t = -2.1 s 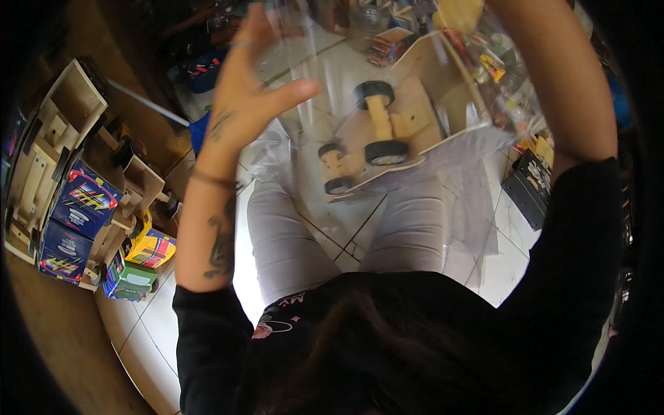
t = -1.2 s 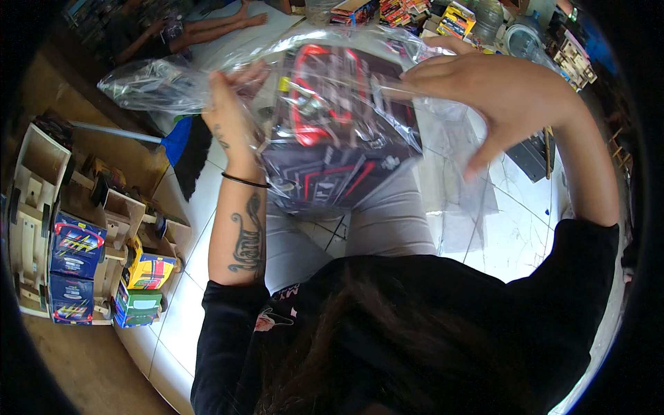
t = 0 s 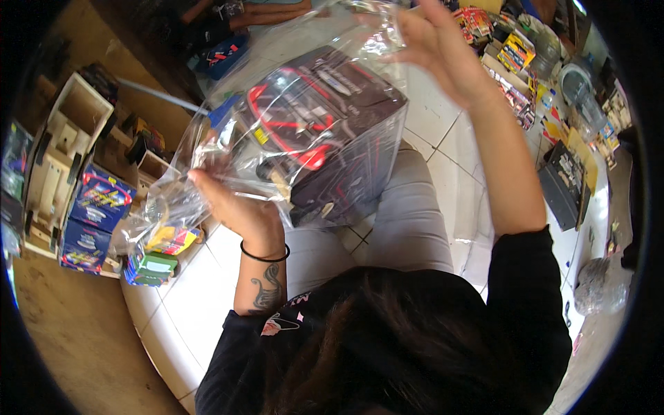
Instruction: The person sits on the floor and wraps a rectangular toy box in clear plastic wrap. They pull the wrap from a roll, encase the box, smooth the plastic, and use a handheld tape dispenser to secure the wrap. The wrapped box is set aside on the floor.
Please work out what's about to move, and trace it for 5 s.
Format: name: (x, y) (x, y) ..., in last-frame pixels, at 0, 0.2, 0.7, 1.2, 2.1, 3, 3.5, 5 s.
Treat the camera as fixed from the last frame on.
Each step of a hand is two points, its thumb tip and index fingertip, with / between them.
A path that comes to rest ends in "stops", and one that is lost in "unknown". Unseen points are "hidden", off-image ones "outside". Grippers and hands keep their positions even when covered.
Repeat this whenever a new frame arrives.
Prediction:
wooden toy bus with black and red graphics: (327, 140) (321, 143) (308, 131) (306, 134) (302, 129) (319, 148) (323, 143) (339, 169)
clear plastic wrap sheet: (285, 140) (274, 153) (256, 144) (256, 147) (220, 152) (219, 146) (228, 153) (314, 175)
left hand: (188, 176)/(208, 144) (194, 165)/(213, 132) (194, 160)/(209, 132) (190, 158)/(202, 133) (408, 156)/(353, 91) (347, 118)/(303, 86) (324, 127)/(310, 99) (273, 113)/(270, 84)
right hand: (400, 17)/(365, 18) outside outside outside (331, 57)/(324, 47) (369, 78)/(338, 66) (363, 82)/(327, 70) (468, 352)/(473, 333)

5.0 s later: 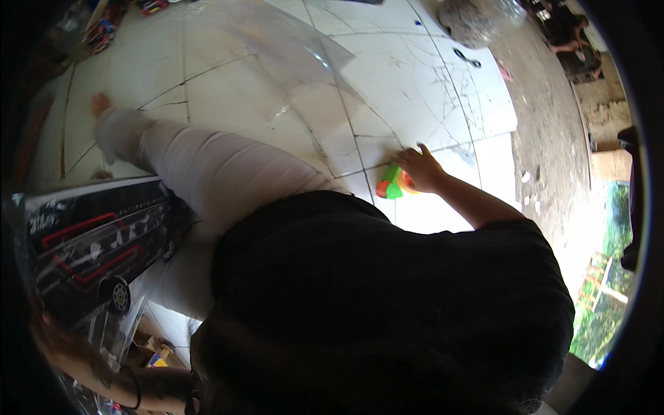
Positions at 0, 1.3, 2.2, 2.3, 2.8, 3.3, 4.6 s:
wooden toy bus with black and red graphics: (102, 249) (57, 299) (64, 312) (63, 315) (77, 332) (71, 280) (62, 281)
clear plastic wrap sheet: (99, 280) (83, 349) (77, 352) (78, 355) (82, 365) (69, 330) (47, 280)
green and orange tape dispenser: (396, 182) hidden hidden hidden (132, 399) (159, 154) (318, 110)
left hand: (44, 312)/(30, 292) (66, 283)/(57, 282) (63, 277)/(45, 282) (64, 279)/(48, 283) (63, 288)/(44, 280) (95, 263)/(69, 227) unknown

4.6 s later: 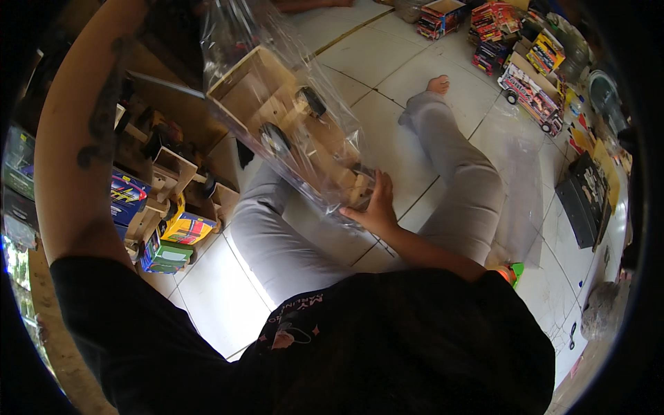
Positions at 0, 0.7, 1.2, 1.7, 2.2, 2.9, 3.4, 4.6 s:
wooden toy bus with black and red graphics: (294, 130) (346, 160) (354, 183) (341, 190) (333, 189) (343, 186) (336, 191) (341, 191)
clear plastic wrap sheet: (278, 104) (316, 138) (343, 177) (329, 177) (324, 174) (344, 175) (324, 182) (335, 179)
left hand: outside (162, 132)/(152, 153) (202, 192)/(192, 204) (304, 170)/(285, 134) (331, 137)/(335, 149) (333, 152)/(331, 158) (299, 183)/(292, 172) (334, 164)/(331, 158)
right hand: (342, 214)/(382, 169) (473, 77)/(462, 85) (492, 133)/(488, 128) (355, 139)/(350, 120) (347, 156)/(337, 144) (520, 100)/(515, 88) (351, 155)/(356, 152) (344, 167)/(347, 160)

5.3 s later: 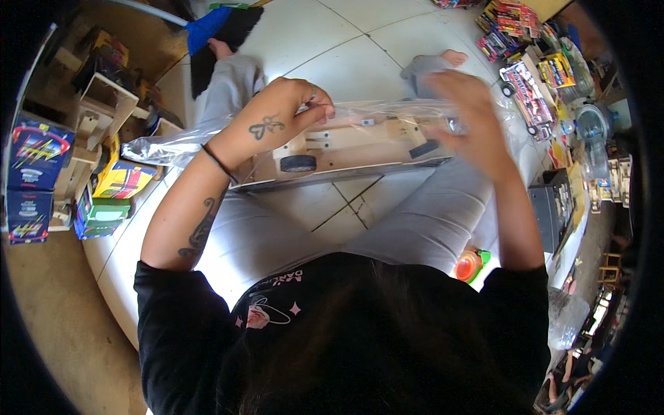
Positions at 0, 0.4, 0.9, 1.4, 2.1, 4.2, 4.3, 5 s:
wooden toy bus with black and red graphics: (348, 148) (323, 144) (328, 147) (336, 143) (342, 142) (334, 146) (336, 144) (329, 141)
clear plastic wrap sheet: (337, 130) (311, 129) (321, 130) (323, 130) (333, 129) (329, 135) (334, 133) (329, 131)
left hand: (331, 112)/(328, 110) (215, 153)/(211, 147) (327, 117)/(324, 97) (332, 104)/(333, 110) (328, 117)/(327, 117) (337, 133)/(334, 129) (336, 132)/(334, 128) (333, 123)/(333, 123)
right hand: (437, 127)/(436, 86) (348, 115)/(358, 114) (342, 108)/(356, 115) (347, 121)/(345, 106) (530, 122)/(528, 112) (347, 131)/(352, 127) (349, 134)/(352, 128) (403, 125)/(401, 97)

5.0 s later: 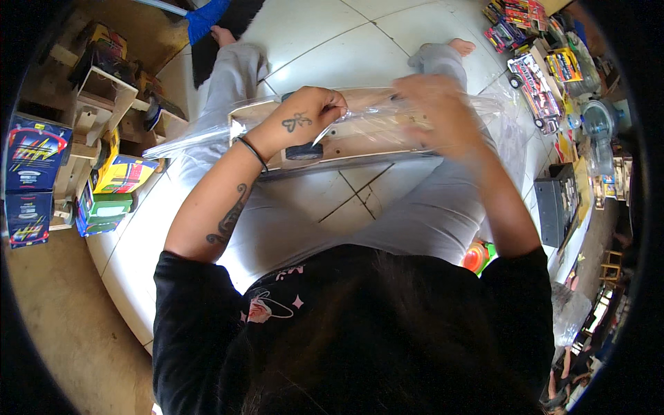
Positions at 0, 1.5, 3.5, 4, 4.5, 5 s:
wooden toy bus with black and red graphics: (337, 130) (352, 127) (345, 120) (340, 118) (347, 115) (346, 117)
left hand: (342, 112)/(341, 111) (348, 113)/(340, 118) (352, 91)/(335, 99) (357, 108)/(338, 97) (352, 91)/(330, 100) (354, 92)/(335, 99)
right hand: (414, 114)/(412, 85) (426, 111)/(426, 104) (401, 130)/(407, 96) (352, 97)/(357, 94) (500, 243)/(523, 251) (480, 268)/(481, 274)

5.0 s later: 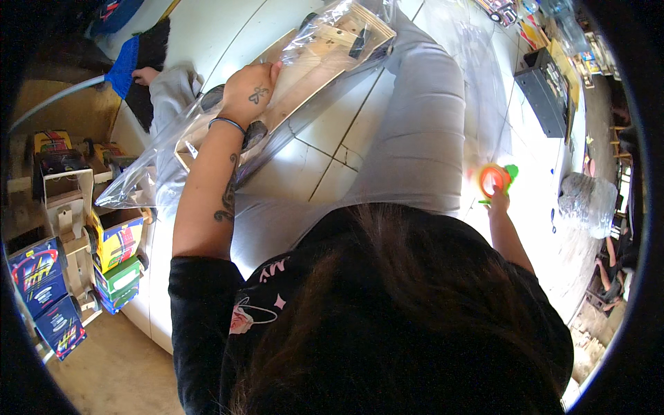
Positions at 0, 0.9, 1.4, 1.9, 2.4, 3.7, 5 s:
wooden toy bus with black and red graphics: (285, 91) (278, 103) (277, 100) (276, 102) (282, 100) (298, 92) (371, 115)
clear plastic wrap sheet: (270, 93) (250, 111) (251, 107) (252, 107) (259, 104) (281, 89) (347, 59)
green and orange tape dispenser: (495, 182) (272, 24) (254, 24) (287, 91) (339, 171) (468, 142) (468, 142)
left hand: (280, 63)/(268, 78) (293, 61)/(287, 79) (298, 65)/(292, 77) (292, 66)/(290, 72) (294, 66)/(286, 77) (287, 54)/(278, 52) (156, 114)/(267, 60)
right hand: (493, 182)/(496, 187) (264, 9)/(271, 6) (240, 24)/(252, 20) (326, 57)/(317, 35) (372, 167)/(359, 135) (410, 130)/(432, 93) outside

